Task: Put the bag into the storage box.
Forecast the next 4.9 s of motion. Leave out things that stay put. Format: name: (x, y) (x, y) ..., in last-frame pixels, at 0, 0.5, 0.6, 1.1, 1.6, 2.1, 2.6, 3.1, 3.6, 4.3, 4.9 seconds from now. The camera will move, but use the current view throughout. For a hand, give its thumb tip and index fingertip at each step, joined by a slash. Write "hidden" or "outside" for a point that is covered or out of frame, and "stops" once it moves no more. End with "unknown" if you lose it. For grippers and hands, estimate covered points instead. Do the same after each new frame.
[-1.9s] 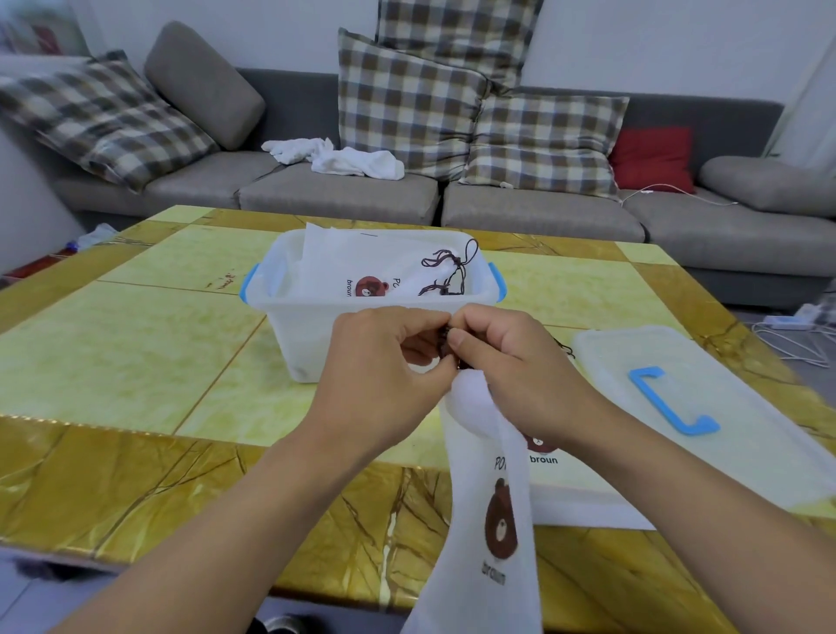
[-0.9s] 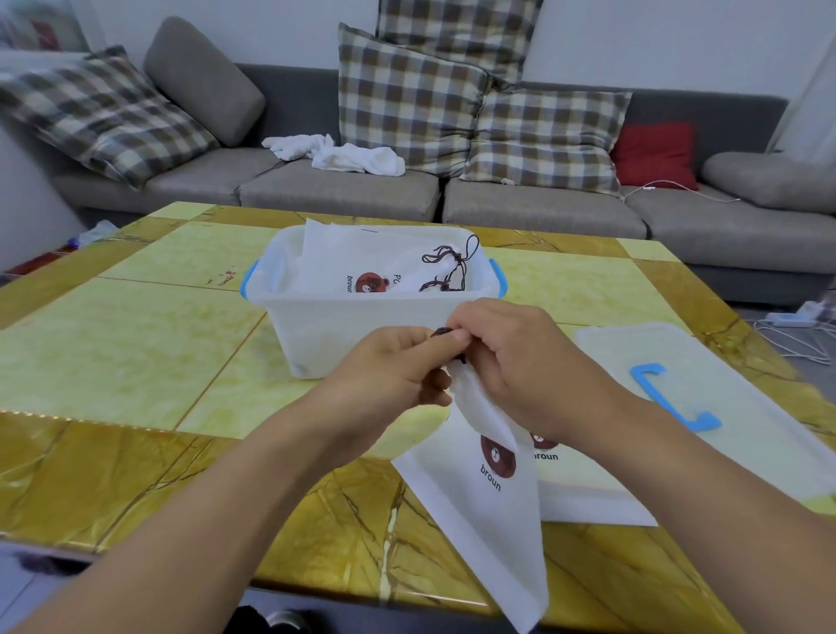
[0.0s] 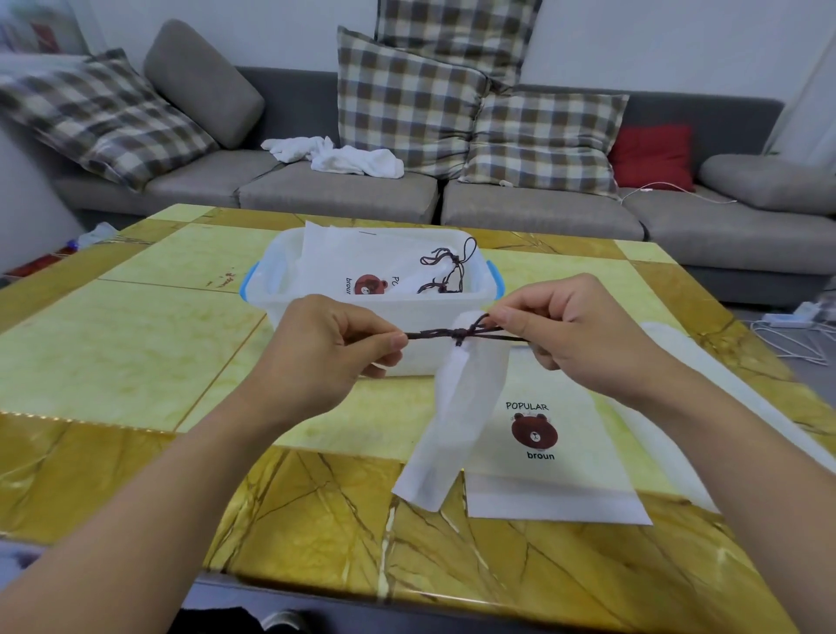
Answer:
white drawstring bag with bear print: (455, 412) (439, 372) (431, 269) (372, 273) (362, 281) (345, 280) (384, 271) stops
white drawstring bag with bear print: (538, 435) (538, 435) (538, 435) (538, 435) (538, 435) (538, 435) (543, 430) (500, 408) (471, 439) (474, 393) (477, 417)
left hand: (395, 336)/(403, 343) (336, 239)/(371, 265) (263, 212)/(295, 227) (318, 330)/(302, 287) (349, 316)/(305, 322) (344, 314)/(308, 301) (408, 331)/(411, 291) (512, 362)/(512, 309) (435, 302)/(435, 277) (357, 274)/(373, 277) (352, 266)/(361, 276)
right hand: (500, 309)/(487, 324) (474, 285)/(479, 281) (504, 191)/(509, 202) (427, 287)/(423, 283) (389, 326)/(407, 313) (369, 321)/(376, 317) (501, 392)/(513, 344) (493, 343)/(529, 347) (535, 330)/(551, 357) (578, 273)/(576, 312) (551, 274)/(577, 299)

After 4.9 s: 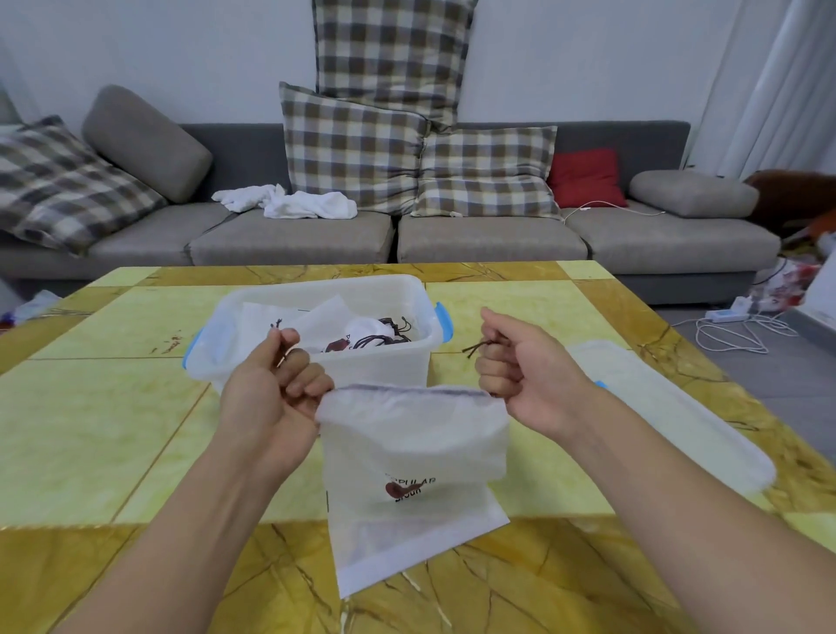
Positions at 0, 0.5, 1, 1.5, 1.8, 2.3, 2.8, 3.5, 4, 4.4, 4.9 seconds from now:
white drawstring bag with bear print: (409, 477) (398, 445) (402, 467) (427, 498) (432, 498) (446, 516) (451, 507) (449, 488) (409, 516) (439, 459) (437, 478)
left hand: (286, 329)/(293, 340) (199, 324)/(196, 344) (278, 357)/(280, 371) (356, 370)/(381, 393) (367, 377)/(397, 390) (460, 454)/(443, 430) (418, 383)/(453, 418) (348, 342)/(386, 372) (351, 333)/(396, 365) (232, 326)/(225, 368) (371, 459)/(343, 429)
right hand: (481, 315)/(506, 338) (562, 303)/(565, 321) (460, 380)/(486, 402) (454, 485)/(487, 498) (442, 466)/(480, 478) (428, 325)/(420, 345) (423, 389)/(448, 419) (397, 408)/(440, 411) (393, 354)/(385, 361) (497, 329)/(492, 334) (417, 455)/(434, 456)

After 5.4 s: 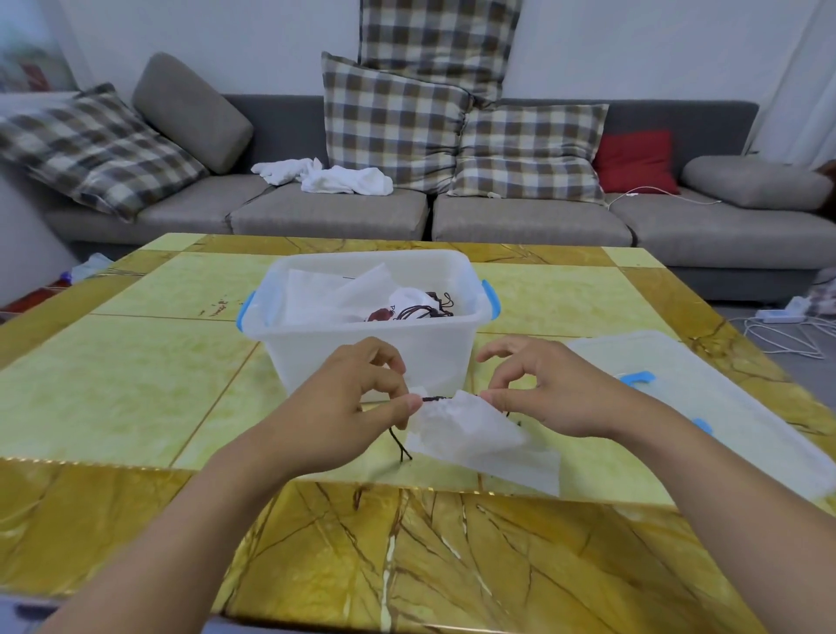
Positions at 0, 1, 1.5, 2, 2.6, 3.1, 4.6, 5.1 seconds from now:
white drawstring bag with bear print: (483, 442) (468, 497) (473, 504) (480, 497) (481, 484) (479, 480) (443, 472) (449, 474)
left hand: (421, 398)/(404, 428) (439, 360)/(443, 398) (435, 358)/(439, 400) (434, 357)/(440, 394) (451, 380)/(463, 375) (470, 387)/(479, 397) (419, 316)/(468, 352) (445, 352)/(451, 348)
right hand: (479, 400)/(495, 418) (440, 368)/(435, 349) (447, 351)/(451, 359) (465, 328)/(463, 355) (483, 327)/(463, 331) (442, 354)/(421, 359) (458, 364)/(452, 381) (453, 362)/(455, 389)

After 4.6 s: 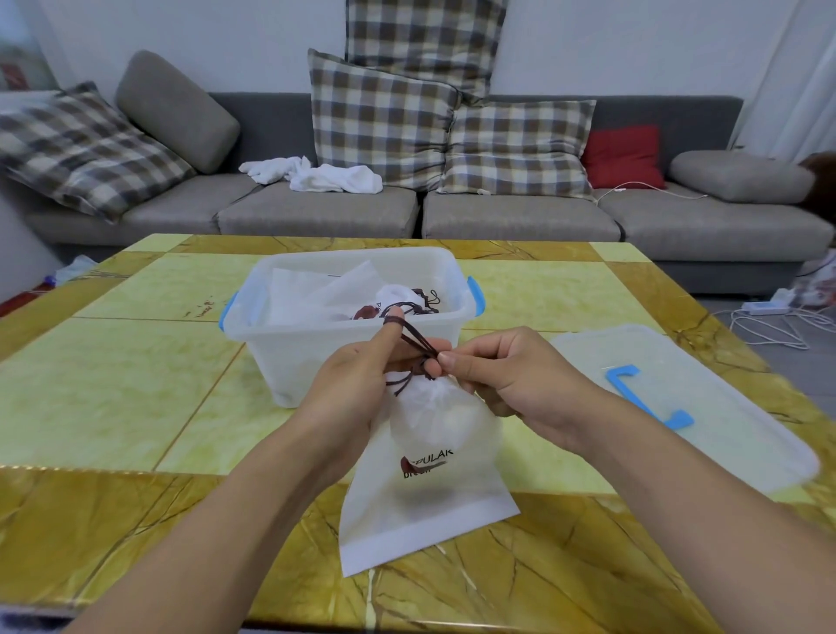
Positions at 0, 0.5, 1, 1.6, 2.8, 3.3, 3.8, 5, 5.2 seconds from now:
white drawstring bag with bear print: (426, 468) (431, 470) (422, 445) (420, 437) (453, 488) (469, 483) (446, 470) (426, 437) (453, 478)
left hand: (400, 313)/(450, 349) (426, 348)/(433, 345) (415, 339)/(410, 310) (431, 337)/(433, 329) (418, 353)/(426, 340) (414, 347)/(428, 325) (418, 364)/(425, 353) (431, 363)/(437, 348) (436, 365)/(447, 357)
right hand: (440, 361)/(435, 377) (435, 358)/(438, 385) (447, 365)/(443, 370) (428, 360)/(435, 366) (427, 360)/(397, 371) (419, 360)/(391, 363) (448, 357)/(437, 340) (427, 383)/(441, 387) (441, 380)/(461, 390)

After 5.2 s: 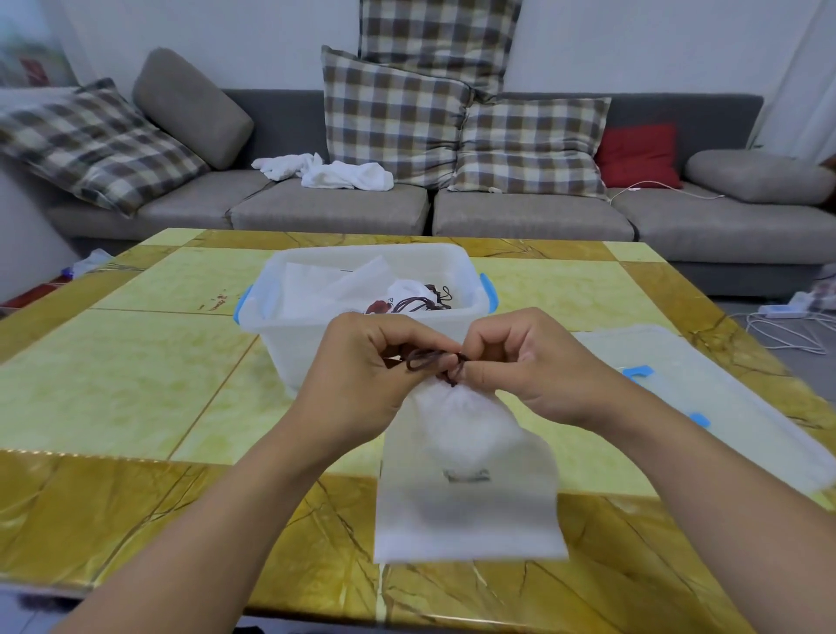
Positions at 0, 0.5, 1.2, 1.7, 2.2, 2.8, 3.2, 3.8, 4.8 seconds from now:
white drawstring bag with bear print: (466, 473) (510, 512) (531, 485) (483, 488) (469, 451) (449, 462) (459, 429) (462, 467) (511, 462)
left hand: (451, 360)/(462, 352) (445, 356)/(453, 346) (435, 355)/(450, 346) (430, 361)/(455, 353) (438, 358)/(440, 343) (424, 357)/(435, 352) (429, 354)/(433, 358) (445, 338)/(447, 366) (457, 357)/(467, 332)
right hand: (455, 375)/(475, 385) (465, 361)/(456, 365) (473, 312)/(492, 342) (460, 308)/(413, 358) (448, 377)/(445, 373) (440, 341)/(430, 366) (434, 336)/(428, 357) (445, 337)/(447, 364) (447, 337)/(444, 362)

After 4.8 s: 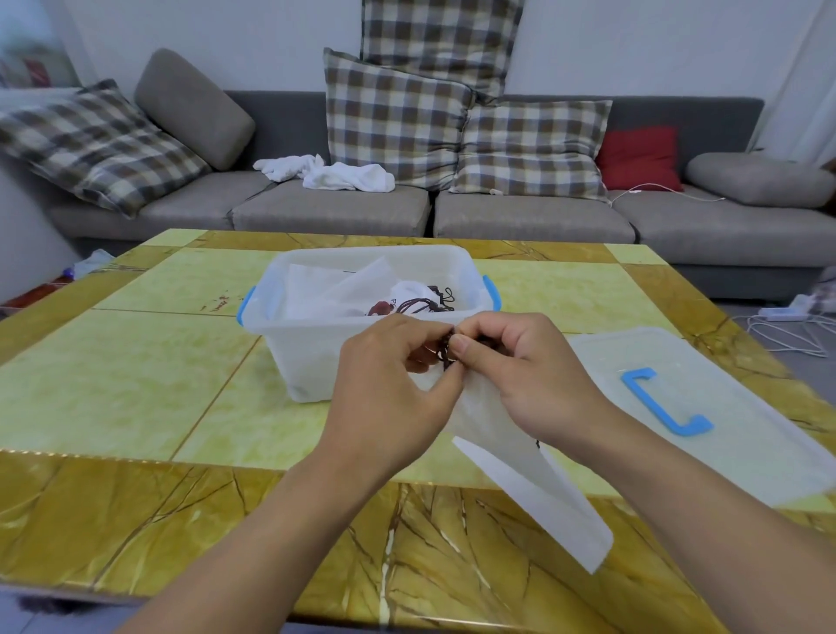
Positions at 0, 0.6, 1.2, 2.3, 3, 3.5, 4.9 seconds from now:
white drawstring bag with bear print: (516, 464) (555, 482) (529, 457) (528, 445) (527, 445) (481, 452) (447, 228)
left hand: (462, 359)/(472, 334) (445, 360)/(458, 344) (432, 349)/(442, 329) (435, 351)/(455, 371) (432, 336)/(454, 340) (419, 337)/(429, 326) (343, 317)/(323, 323)
right hand: (452, 339)/(449, 364) (454, 340)/(454, 366) (459, 345)/(465, 368) (456, 343)/(451, 358) (466, 340)/(458, 361) (481, 334)/(473, 326) (530, 245)/(526, 247)

